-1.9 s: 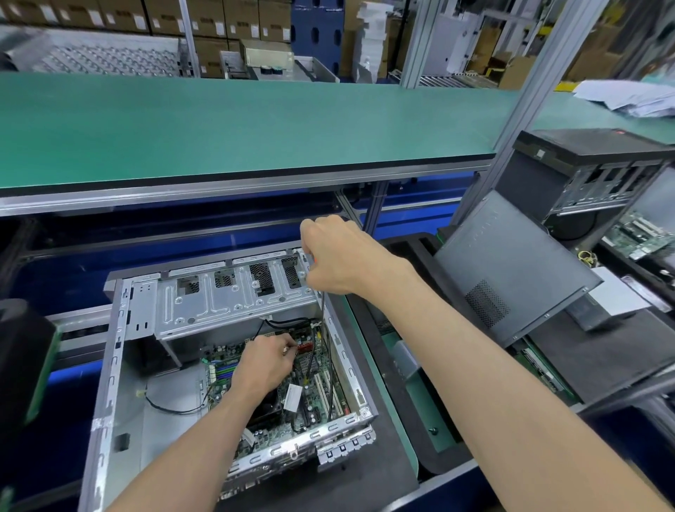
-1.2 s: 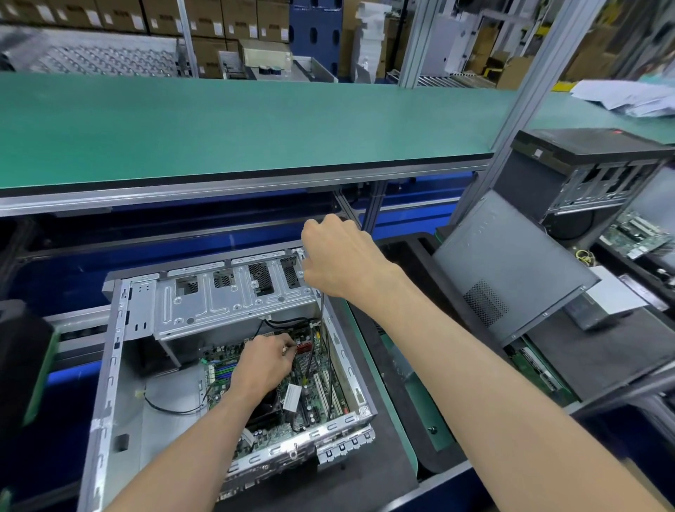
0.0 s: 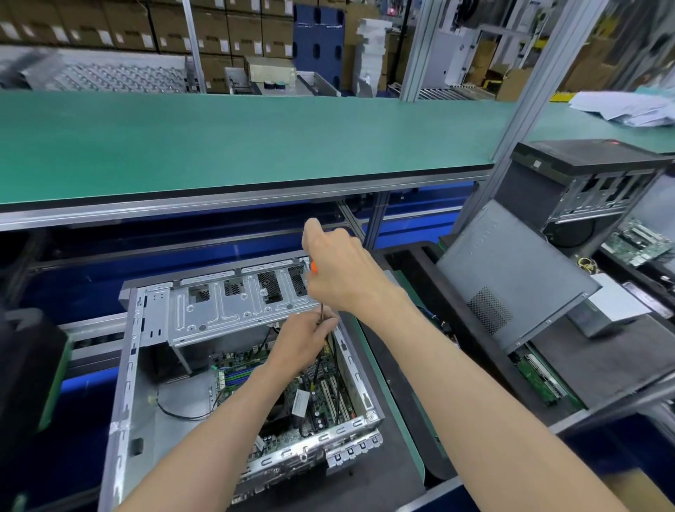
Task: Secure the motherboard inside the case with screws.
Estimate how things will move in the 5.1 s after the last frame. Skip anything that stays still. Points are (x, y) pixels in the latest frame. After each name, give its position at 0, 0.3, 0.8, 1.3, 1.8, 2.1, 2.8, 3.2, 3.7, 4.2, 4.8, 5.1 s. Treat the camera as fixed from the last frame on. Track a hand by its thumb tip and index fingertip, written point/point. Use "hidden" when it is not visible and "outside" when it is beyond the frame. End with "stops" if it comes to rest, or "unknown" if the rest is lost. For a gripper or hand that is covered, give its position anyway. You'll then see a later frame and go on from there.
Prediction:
orange-handled screwdriver: (321, 306) (306, 230) (304, 231) (313, 232) (316, 241) (323, 233) (326, 234) (326, 233) (348, 214) (350, 218) (357, 230) (359, 230)
open computer case with motherboard: (243, 378) (243, 378) (243, 378) (243, 378) (243, 378) (243, 378) (243, 378) (243, 378) (243, 378) (248, 374) (288, 351) (296, 348)
left hand: (334, 317)/(329, 336) (310, 324)/(305, 347) (254, 343)/(261, 355) (235, 373)/(253, 336) (241, 370)/(266, 334) (244, 349)/(254, 345) (244, 347)/(253, 343) (243, 343)/(251, 344) (229, 334)/(224, 329) (236, 333)/(213, 332) (301, 310)/(294, 297) (306, 305)/(303, 303)
right hand: (319, 263)/(311, 239) (290, 218)/(312, 213) (286, 300)/(286, 319) (267, 300)/(260, 319) (268, 304)/(259, 323) (273, 297)/(263, 316) (272, 295)/(262, 313) (272, 296)/(261, 314) (297, 276)/(289, 295) (307, 282)/(300, 302) (314, 292)/(312, 308) (316, 290)/(313, 308)

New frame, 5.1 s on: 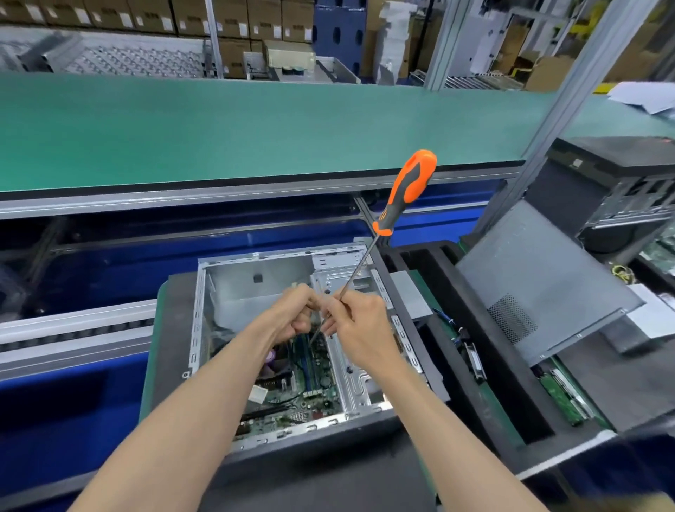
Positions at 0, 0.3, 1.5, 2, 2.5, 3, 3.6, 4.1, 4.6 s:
orange-handled screwdriver: (380, 233) (351, 228) (220, 225) (225, 255) (219, 262) (202, 269) (210, 283) (211, 279) (207, 285)
left hand: (318, 308)/(316, 306) (267, 350)/(288, 341) (229, 311)/(226, 313) (231, 295)/(225, 297) (226, 297)/(221, 299) (215, 306)/(217, 311) stops
right hand: (330, 297)/(327, 315) (313, 296)/(309, 315) (203, 198)/(226, 212) (204, 224)/(221, 231) (198, 234)/(212, 237) (185, 252)/(178, 221) (188, 245)/(190, 237) (187, 229)/(194, 228) (184, 244)/(185, 234)

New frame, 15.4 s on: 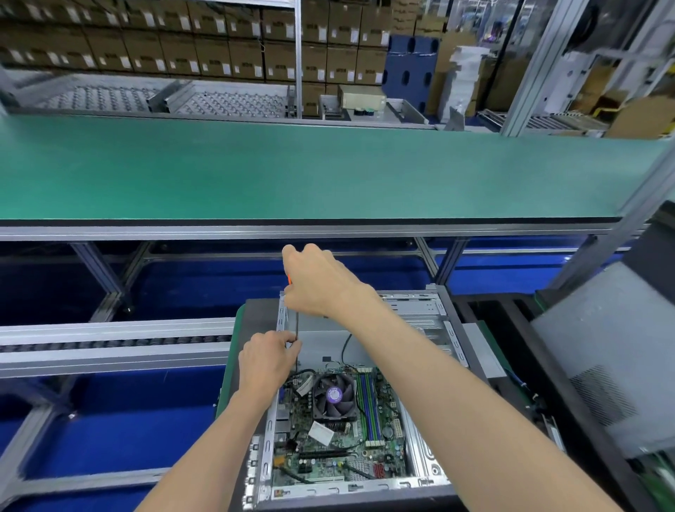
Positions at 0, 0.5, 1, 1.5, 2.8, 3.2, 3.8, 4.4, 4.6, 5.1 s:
orange-handled screwdriver: (297, 319) (298, 320) (335, 276) (397, 256) (408, 256) (405, 257) (407, 262) (405, 249) (391, 258) (383, 284)
small dark screw: hidden hidden hidden (324, 386) (346, 358) (345, 352) (327, 348) (364, 351) (366, 355) (374, 352)
left hand: (295, 336)/(296, 338) (297, 337)/(288, 349) (343, 328)/(345, 332) (332, 367)/(341, 353) (340, 361)/(347, 357) (341, 360)/(348, 353) (325, 351)/(335, 344) (342, 350)/(349, 337) (373, 334)/(375, 328) (369, 341)/(366, 338)
right hand: (295, 284)/(296, 272) (293, 288)/(300, 272) (340, 298)/(352, 313) (380, 284)/(380, 302) (388, 281)/(386, 299) (385, 282)/(381, 298) (377, 284)/(373, 298) (388, 275)/(388, 289) (381, 281)/(383, 297) (381, 262)/(390, 267)

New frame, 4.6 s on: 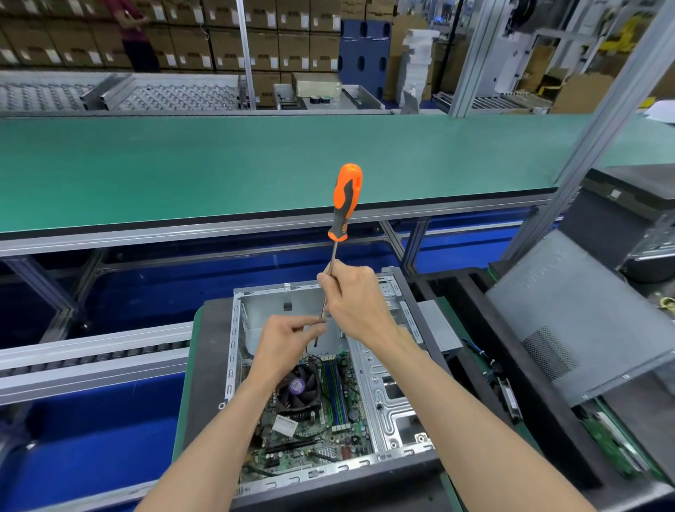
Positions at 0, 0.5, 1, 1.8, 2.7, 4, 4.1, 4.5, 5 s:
orange-handled screwdriver: (335, 245) (333, 272) (326, 286) (321, 293) (317, 304) (321, 308) stops
left hand: (326, 322)/(327, 316) (327, 329)/(324, 327) (323, 338)/(321, 336) (320, 343)/(319, 341) (307, 348)/(306, 356) (323, 316)/(315, 334) (321, 316)/(317, 335) (321, 318)/(315, 332) (323, 322)/(319, 336)
right hand: (325, 269)/(329, 284) (322, 250)/(332, 253) (315, 257)/(329, 267) (305, 266)/(323, 254) (306, 260)/(314, 253) (307, 261)/(316, 259) (313, 276)/(313, 262) (315, 276)/(312, 262) (313, 268)/(320, 263)

